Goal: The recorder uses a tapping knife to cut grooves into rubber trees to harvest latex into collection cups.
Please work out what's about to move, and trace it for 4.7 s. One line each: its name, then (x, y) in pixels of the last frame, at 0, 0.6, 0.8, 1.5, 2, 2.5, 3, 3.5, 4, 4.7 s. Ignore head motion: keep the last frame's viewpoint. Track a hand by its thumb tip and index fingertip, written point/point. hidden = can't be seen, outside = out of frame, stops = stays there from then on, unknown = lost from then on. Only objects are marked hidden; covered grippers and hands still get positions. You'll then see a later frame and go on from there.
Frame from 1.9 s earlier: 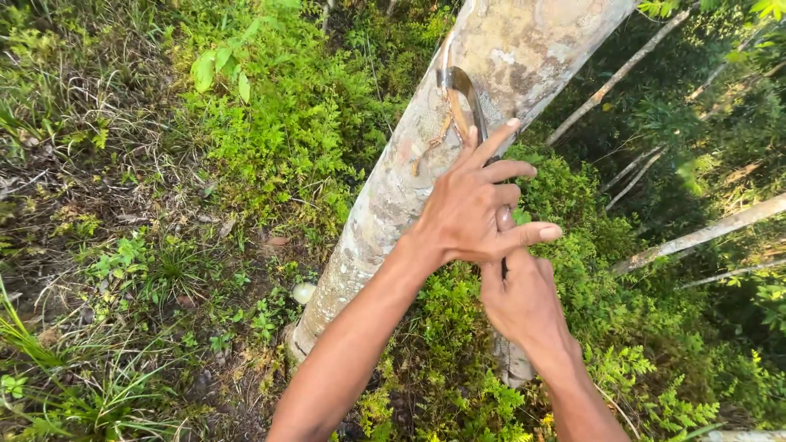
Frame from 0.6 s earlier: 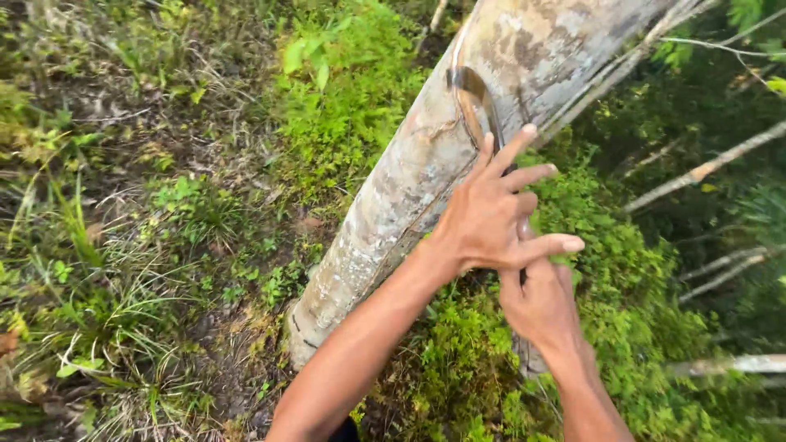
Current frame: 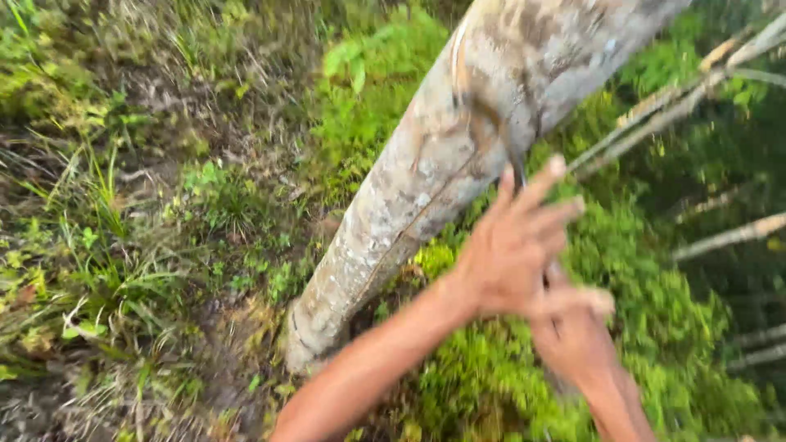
curved tapping knife: (531, 215) (534, 213) (541, 213) (537, 204) (543, 201) (547, 216) (544, 223) (574, 236) (531, 244) (493, 288)
left hand: (598, 312)/(548, 252) (614, 299)/(553, 253) (629, 295)/(563, 251) (627, 268)/(564, 239) (624, 249)/(565, 231) (618, 253)/(568, 234) (612, 258)/(574, 251) (501, 192)/(479, 181) (410, 206)/(404, 214) (353, 338)/(338, 343)
right hand: (536, 307)/(540, 274) (537, 294)/(535, 274) (550, 292)/(542, 257) (553, 270)/(544, 263) (553, 258)/(545, 249) (560, 269)/(549, 246) (554, 273)/(542, 239) (582, 294)/(580, 252) (544, 295)/(544, 258) (505, 329)/(504, 297)

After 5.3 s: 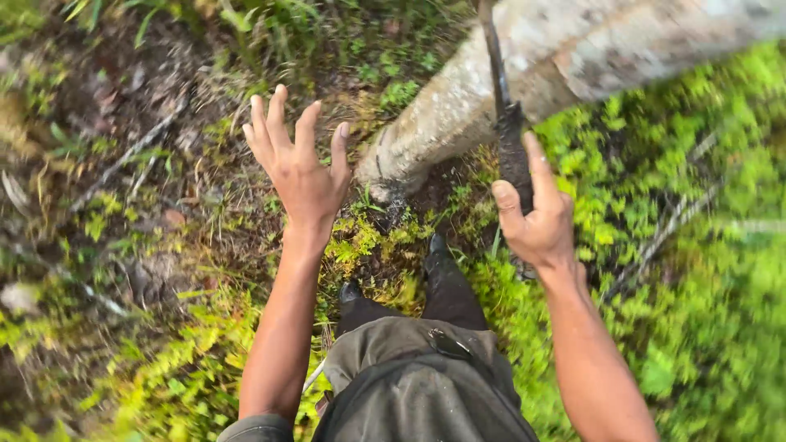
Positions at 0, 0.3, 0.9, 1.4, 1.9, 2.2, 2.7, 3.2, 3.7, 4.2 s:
curved tapping knife: (510, 123) (422, 110) (415, 183) (440, 210) (462, 193) (442, 202) (421, 185) stops
left hand: (341, 127)/(317, 106) (308, 160)/(278, 154) (376, 261)/(358, 268) (430, 283)/(418, 296) (478, 220)/(468, 230) (449, 207)/(440, 211) (422, 192)/(420, 187) (422, 194)/(427, 189) stops
right hand: (496, 183)/(530, 135) (437, 158)/(439, 131) (445, 202)/(438, 183) (463, 218)/(450, 204) (482, 195)/(473, 188) (451, 202)/(452, 204) (430, 186)/(434, 196) (433, 193)/(437, 197) (431, 189)/(437, 194) (439, 188)/(443, 192)

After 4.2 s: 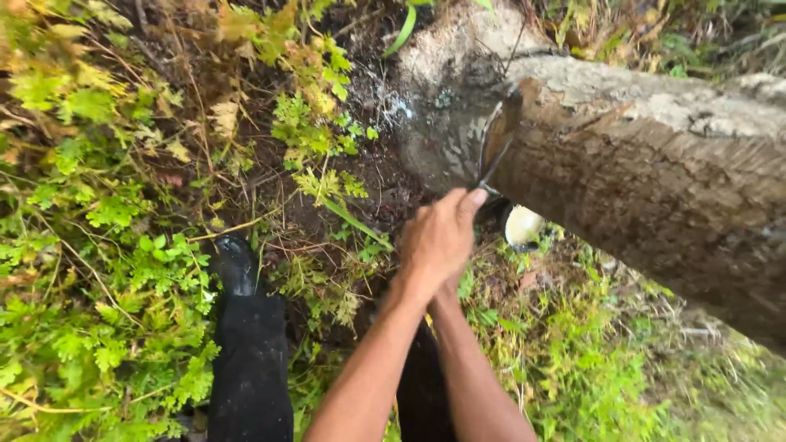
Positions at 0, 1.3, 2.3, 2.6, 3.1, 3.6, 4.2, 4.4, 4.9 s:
curved tapping knife: (479, 188) (483, 236) hidden hidden hidden hidden hidden outside (495, 193)
left hand: (473, 193)/(471, 200) (478, 257)/(476, 247) unknown
right hand: (437, 222)/(423, 231) (462, 262)/(454, 279) unknown

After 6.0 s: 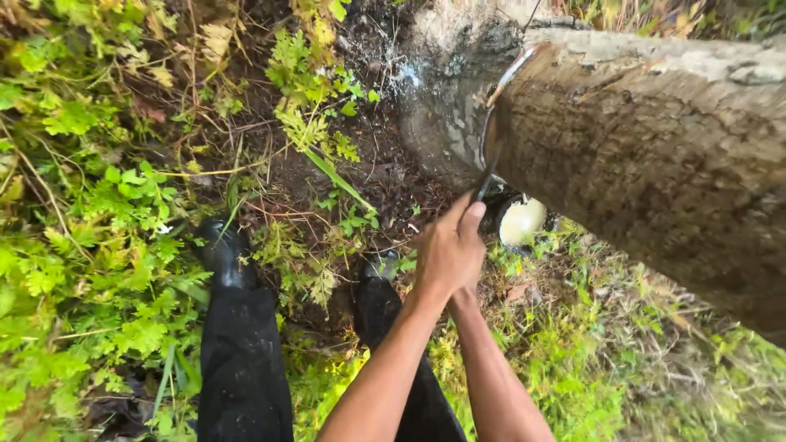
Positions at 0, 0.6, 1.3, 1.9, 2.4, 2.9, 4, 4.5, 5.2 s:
curved tapping knife: (476, 200) (485, 195) (491, 203) (493, 213) (486, 197) (490, 201) (500, 205) (504, 195) (516, 185)
left hand: (474, 213)/(473, 196) (482, 204)/(480, 193) (484, 116)/(477, 119) (440, 151)/(446, 154) (485, 208)/(480, 187) (491, 216)/(489, 195) (496, 229)/(496, 209) (503, 223)/(502, 203) (516, 220)/(510, 203)
right hand: (449, 222)/(433, 233) (464, 219)/(454, 239) (480, 214)/(462, 231) (479, 226)/(461, 241) (461, 220)/(455, 234) (477, 220)/(457, 237) (494, 223)/(499, 204) (488, 224)/(491, 229) (506, 209)/(507, 214)

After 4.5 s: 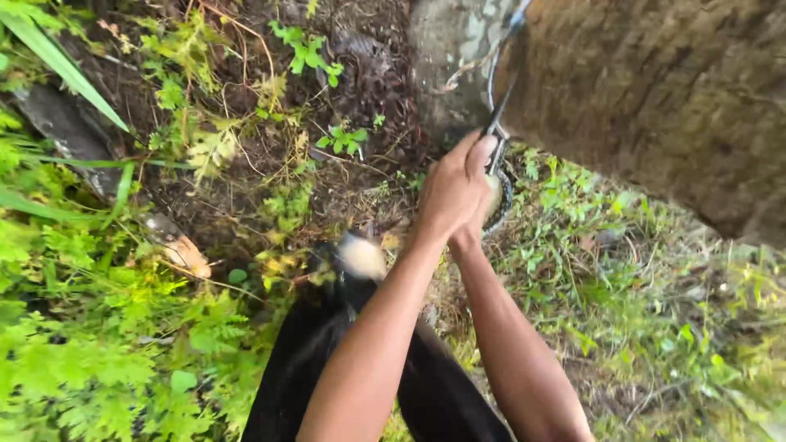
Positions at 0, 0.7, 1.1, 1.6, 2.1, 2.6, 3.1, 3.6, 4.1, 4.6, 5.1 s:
curved tapping knife: (484, 138) (491, 150) (501, 163) (507, 150) (515, 145) (530, 160) (546, 165) (541, 152) (556, 158) (548, 149) (550, 159)
left hand: (479, 150)/(481, 141) (486, 165)/(484, 155) (501, 186)/(503, 172) (509, 173)/(507, 157) (515, 175)/(514, 156) (528, 180)/(532, 162) (545, 185)/(549, 167) (546, 181)/(546, 161) (556, 184)/(553, 163) (550, 182)/(545, 158) (553, 180)/(550, 157)
right hand: (446, 175)/(445, 185) (461, 186)/(458, 195) (494, 194)/(493, 189) (501, 189)/(508, 193) (504, 185)/(508, 190) (524, 185)/(528, 193) (544, 177)/(548, 190) (547, 169)/(551, 180) (561, 166)/(559, 176) (552, 160)/(563, 169) (556, 163)/(563, 176)

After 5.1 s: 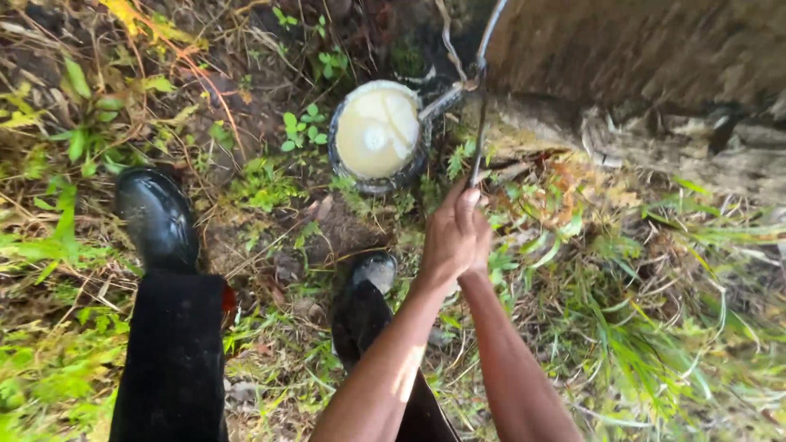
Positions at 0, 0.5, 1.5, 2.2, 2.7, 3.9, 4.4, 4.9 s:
curved tapping knife: (470, 187) (467, 187) (499, 227) (478, 234) (454, 273) (450, 193) (411, 268) (422, 271)
latex collection cup: (377, 134) (377, 134) (377, 134) (377, 134) (389, 136) (376, 155) (345, 217) (326, 245)
thin strip of bark: (448, 43) (448, 43) (429, 40) outside stops
left hand: (472, 190)/(478, 176) (465, 193)/(473, 183) (462, 88)/(460, 68) (351, 112)/(334, 63) (341, 130)/(355, 92) (350, 155)/(329, 130) (309, 242)/(298, 200) (291, 253)/(292, 228)
right hand: (465, 206)/(459, 227) (449, 220)/(454, 224) (484, 242)/(468, 259) (461, 243)/(448, 256) (439, 286)/(419, 291) (405, 198)/(437, 181) (366, 258)/(394, 253) (372, 262)/(378, 272)

